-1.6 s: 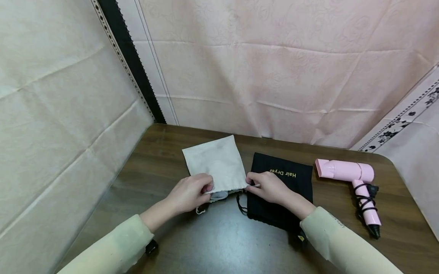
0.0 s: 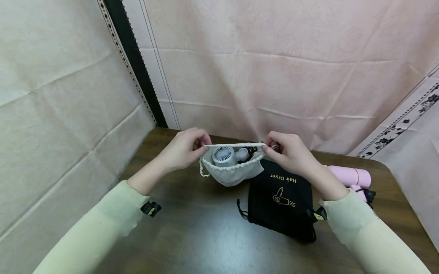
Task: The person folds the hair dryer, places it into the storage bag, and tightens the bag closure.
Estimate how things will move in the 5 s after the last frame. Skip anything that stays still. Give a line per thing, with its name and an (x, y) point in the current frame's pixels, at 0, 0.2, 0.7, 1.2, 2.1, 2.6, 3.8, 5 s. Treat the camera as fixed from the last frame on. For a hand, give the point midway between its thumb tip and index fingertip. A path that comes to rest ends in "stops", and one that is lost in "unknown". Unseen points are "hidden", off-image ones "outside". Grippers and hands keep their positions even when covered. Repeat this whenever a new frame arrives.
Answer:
beige drawstring bag: (233, 166) (233, 166) (233, 166) (235, 166) (235, 164) (233, 164) (241, 176) (218, 157)
left hand: (207, 147) (206, 149) (201, 162) (200, 160) (173, 156) (157, 162) (223, 171) (196, 151)
right hand: (264, 148) (264, 148) (262, 148) (268, 149) (293, 152) (305, 155) (295, 158) (269, 185)

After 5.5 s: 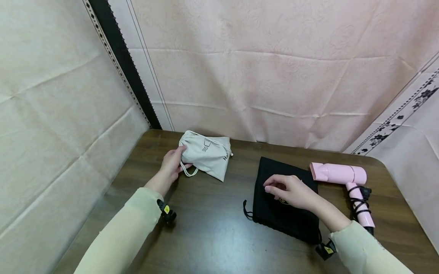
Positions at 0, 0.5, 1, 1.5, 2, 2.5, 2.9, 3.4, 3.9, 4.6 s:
pink folding hair dryer: (349, 182) (349, 182) (349, 182) (349, 182) (349, 182) (349, 182) (349, 184) (347, 181) (346, 180) (305, 169)
left hand: (184, 148) (175, 145) (184, 138) (203, 148) (211, 158) (208, 170) (207, 171) (207, 172) (207, 173) (215, 167)
right hand: (265, 188) (273, 188) (295, 182) (337, 186) (361, 196) (357, 207) (359, 206) (364, 201) (367, 195) (329, 178)

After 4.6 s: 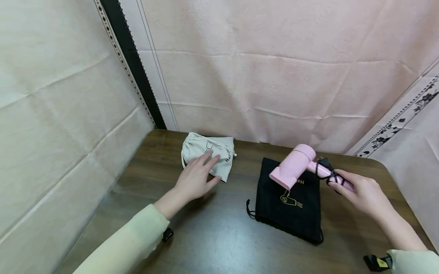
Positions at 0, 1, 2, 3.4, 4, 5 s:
pink folding hair dryer: (307, 166) (261, 169) (255, 175) (255, 176) (258, 173) (254, 163)
left hand: (219, 166) (244, 157) (246, 174) (249, 176) (251, 170) (245, 158)
right hand: (331, 178) (290, 176) (283, 176) (281, 176) (281, 171) (279, 161)

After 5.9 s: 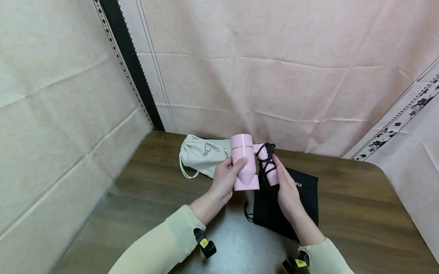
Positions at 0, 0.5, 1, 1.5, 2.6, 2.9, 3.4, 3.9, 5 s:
pink folding hair dryer: (252, 162) (251, 160) (243, 163) (237, 177) (235, 189) (240, 194) (252, 199) (258, 208) (258, 207)
black drawstring bag with gold print: (286, 203) (286, 203) (286, 203) (286, 203) (286, 201) (287, 200) (283, 189) (277, 181) (276, 180)
left hand: (244, 157) (245, 154) (237, 156) (233, 166) (232, 180) (238, 184) (248, 187) (254, 195) (255, 195)
right hand: (274, 160) (271, 159) (271, 166) (276, 202) (286, 228) (288, 214) (282, 178) (273, 165) (279, 180)

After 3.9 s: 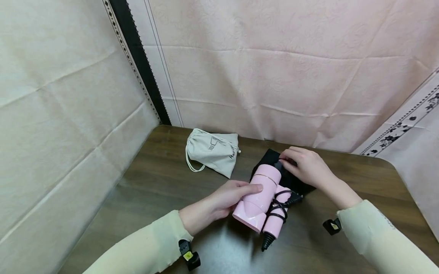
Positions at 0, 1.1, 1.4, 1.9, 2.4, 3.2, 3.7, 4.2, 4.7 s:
left hand: (260, 190) (260, 190) (261, 189) (263, 191) (262, 196) (259, 195) (255, 194) (253, 201) (252, 203)
right hand: (280, 160) (286, 175) (289, 181) (291, 183) (288, 182) (285, 190) (288, 190) (288, 190) (287, 195)

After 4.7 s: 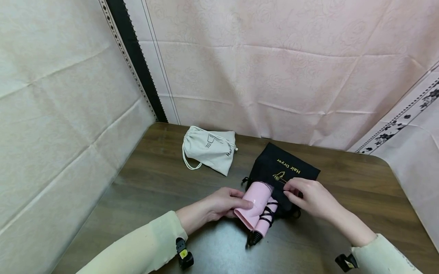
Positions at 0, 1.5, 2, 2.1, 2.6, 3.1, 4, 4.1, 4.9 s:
pink folding hair dryer: (259, 207) (261, 201) (262, 198) (262, 199) (260, 197) (257, 199) (263, 195) stops
left hand: (249, 201) (255, 192) (256, 187) (256, 188) (251, 192) (245, 197) (253, 187) stops

